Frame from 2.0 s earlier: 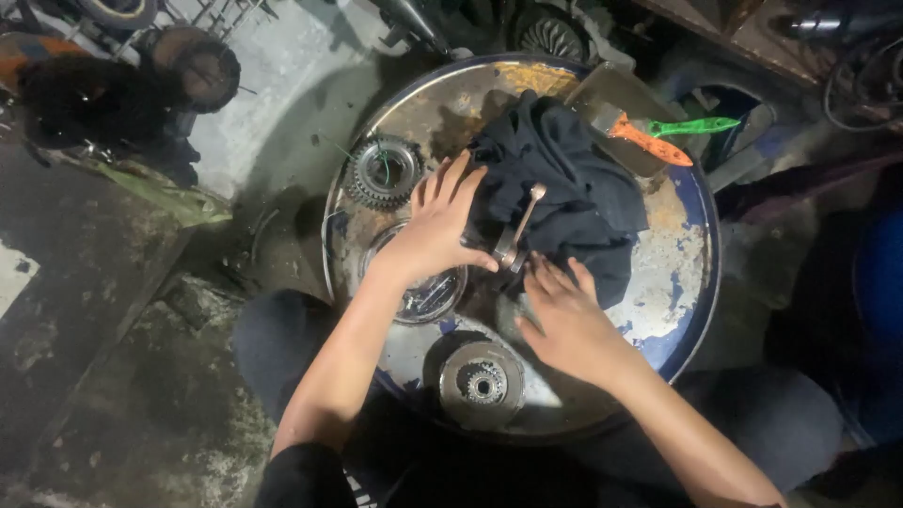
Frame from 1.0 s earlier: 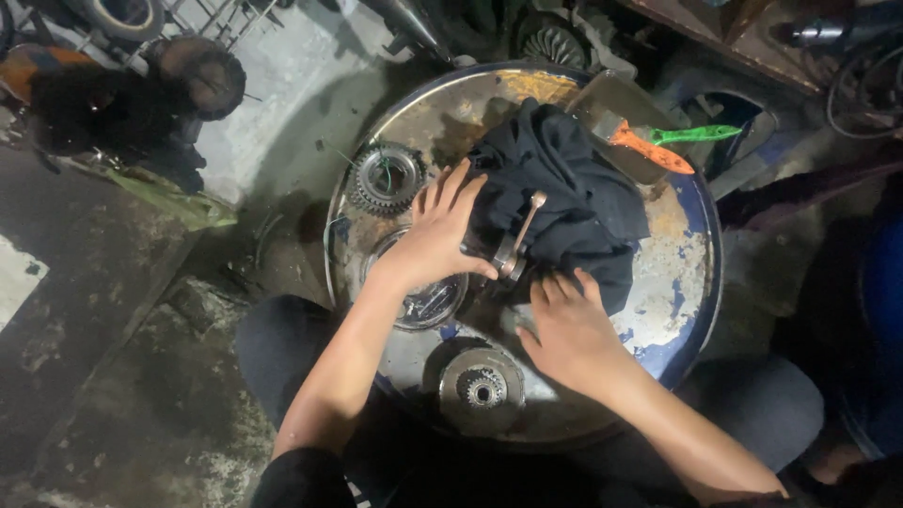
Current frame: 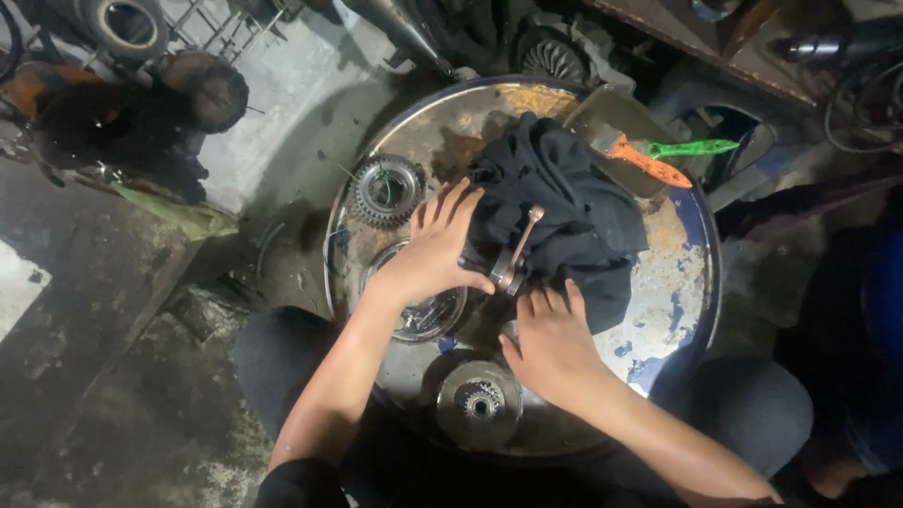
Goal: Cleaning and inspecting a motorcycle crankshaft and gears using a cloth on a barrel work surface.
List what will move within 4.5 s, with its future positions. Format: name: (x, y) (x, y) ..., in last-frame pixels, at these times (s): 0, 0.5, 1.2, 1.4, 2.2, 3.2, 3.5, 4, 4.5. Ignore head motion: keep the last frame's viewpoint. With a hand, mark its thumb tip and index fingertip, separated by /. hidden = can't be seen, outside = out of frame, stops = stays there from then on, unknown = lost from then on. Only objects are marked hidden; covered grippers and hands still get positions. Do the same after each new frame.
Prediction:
right hand: (500, 335)/(525, 303) (501, 346)/(522, 295) (496, 345)/(520, 294) (498, 349)/(521, 297) (502, 346)/(523, 289) (520, 339)/(530, 287) (514, 350)/(526, 290) (513, 341)/(524, 287) (504, 357)/(521, 299)

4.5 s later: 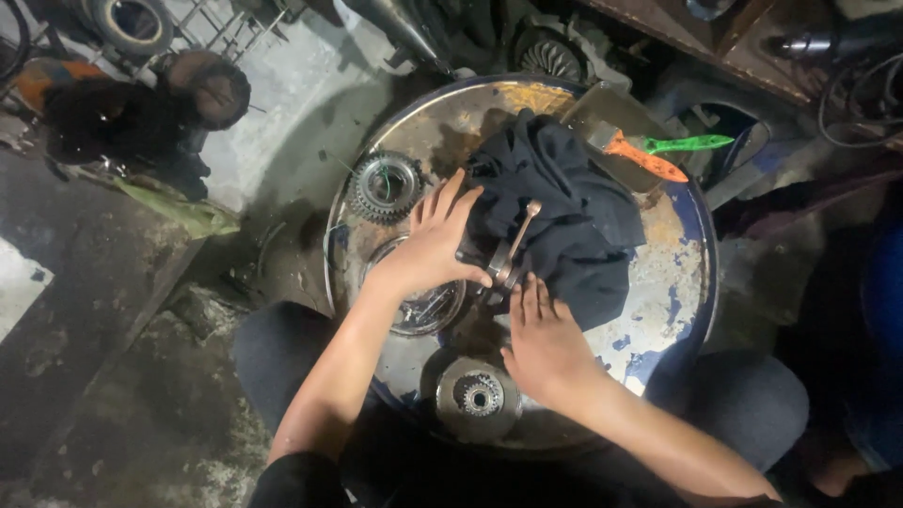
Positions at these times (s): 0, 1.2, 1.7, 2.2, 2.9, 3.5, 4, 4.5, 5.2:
right hand: (502, 350)/(518, 292) (510, 334)/(531, 284) (508, 346)/(530, 293) (508, 340)/(527, 283) (507, 327)/(522, 270) (511, 328)/(524, 272) (503, 343)/(520, 280) (510, 335)/(528, 278) (504, 344)/(517, 287)

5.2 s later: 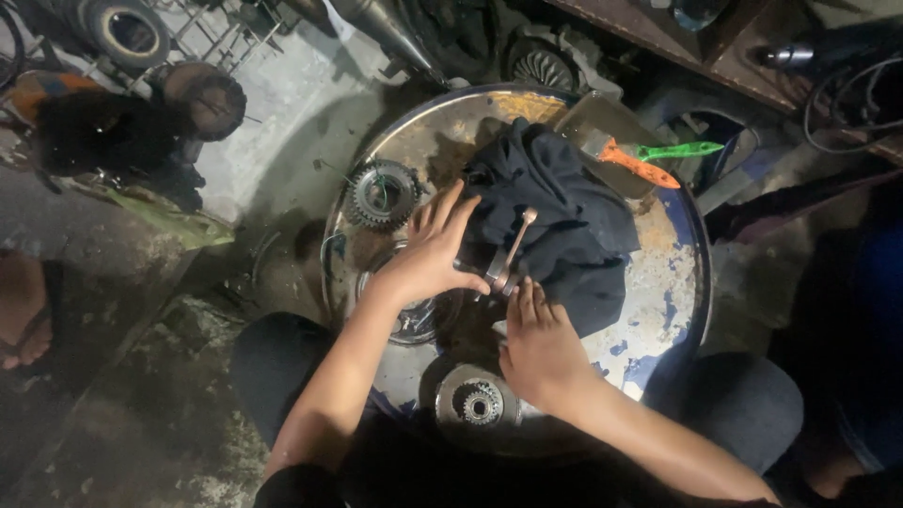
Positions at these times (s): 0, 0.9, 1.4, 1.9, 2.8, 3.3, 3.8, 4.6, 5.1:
left hand: (487, 293)/(478, 201) (490, 291)/(479, 202) (488, 292)/(483, 183) (485, 294)/(481, 181) (486, 289)/(459, 197) (488, 287)/(458, 205) (488, 284)/(463, 199) (489, 288)/(474, 191) (490, 285)/(464, 191)
right hand: (502, 351)/(514, 294) (518, 343)/(522, 283) (515, 344)/(519, 287) (510, 344)/(518, 288) (505, 335)/(519, 284) (503, 339)/(519, 288) (503, 333)/(521, 285) (507, 325)/(525, 276) (503, 334)/(518, 283)

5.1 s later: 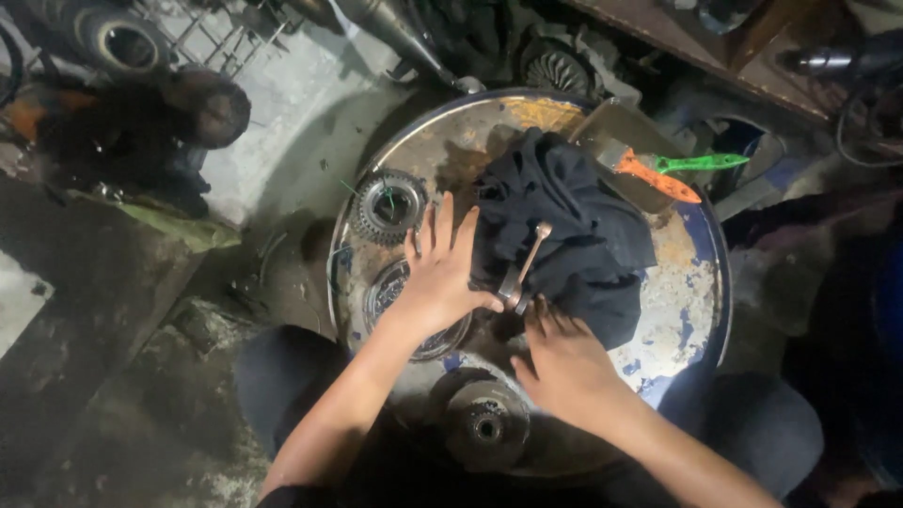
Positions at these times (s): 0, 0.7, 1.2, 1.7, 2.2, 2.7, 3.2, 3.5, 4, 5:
right hand: (514, 358)/(530, 303) (518, 347)/(535, 300) (512, 364)/(528, 305) (516, 357)/(530, 296) (519, 343)/(533, 293) (513, 351)/(532, 299) (511, 366)/(533, 306) (510, 369)/(532, 312) (514, 363)/(536, 303) (532, 342)/(545, 320)

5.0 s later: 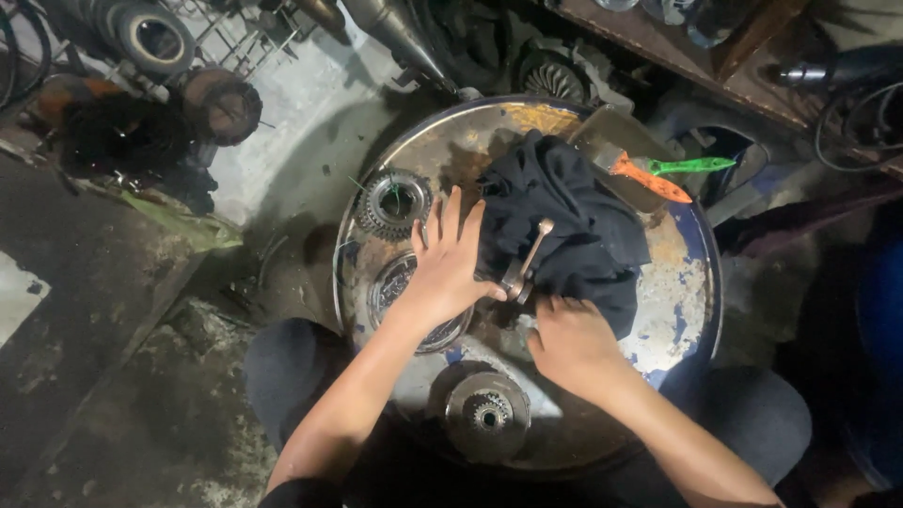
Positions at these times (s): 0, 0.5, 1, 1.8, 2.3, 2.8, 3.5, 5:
left hand: (502, 299)/(483, 206) (503, 299)/(484, 206) (503, 299)/(484, 208) (503, 299)/(479, 207) (486, 294)/(475, 231) (467, 302)/(464, 278) (458, 294)/(453, 280) (462, 299)/(460, 291)
right hand: (533, 333)/(545, 313) (535, 334)/(552, 310) (536, 335)/(553, 323) (538, 326)/(543, 296) (558, 311)/(554, 290) (568, 298)/(557, 278) (561, 299)/(557, 287) (576, 294)/(573, 286)

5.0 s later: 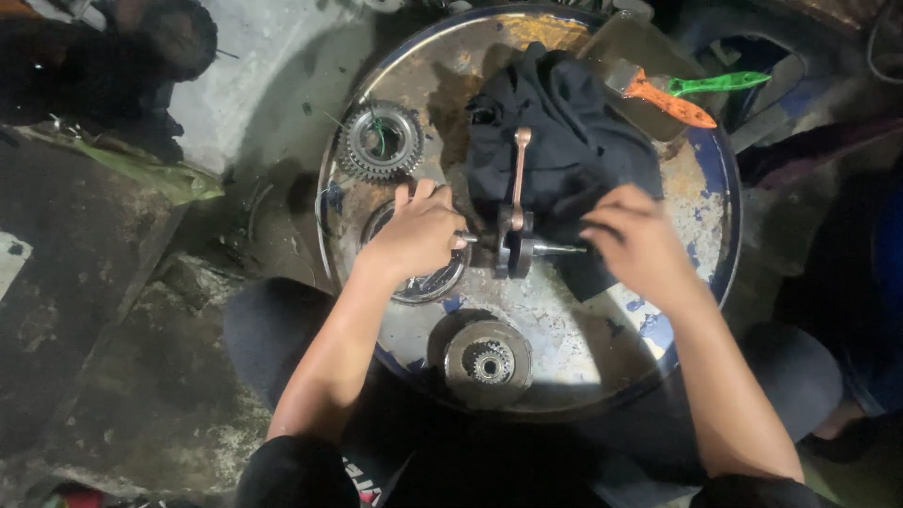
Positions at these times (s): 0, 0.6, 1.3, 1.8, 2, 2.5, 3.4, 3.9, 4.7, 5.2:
right hand: (583, 235)/(581, 227) (556, 268)/(555, 242) (555, 260)/(554, 239) (554, 261)/(554, 239) (557, 259)/(558, 239) (557, 259)/(561, 240) (554, 258)/(553, 237) (563, 261)/(565, 246) (559, 260)/(555, 243) (565, 259)/(567, 243)

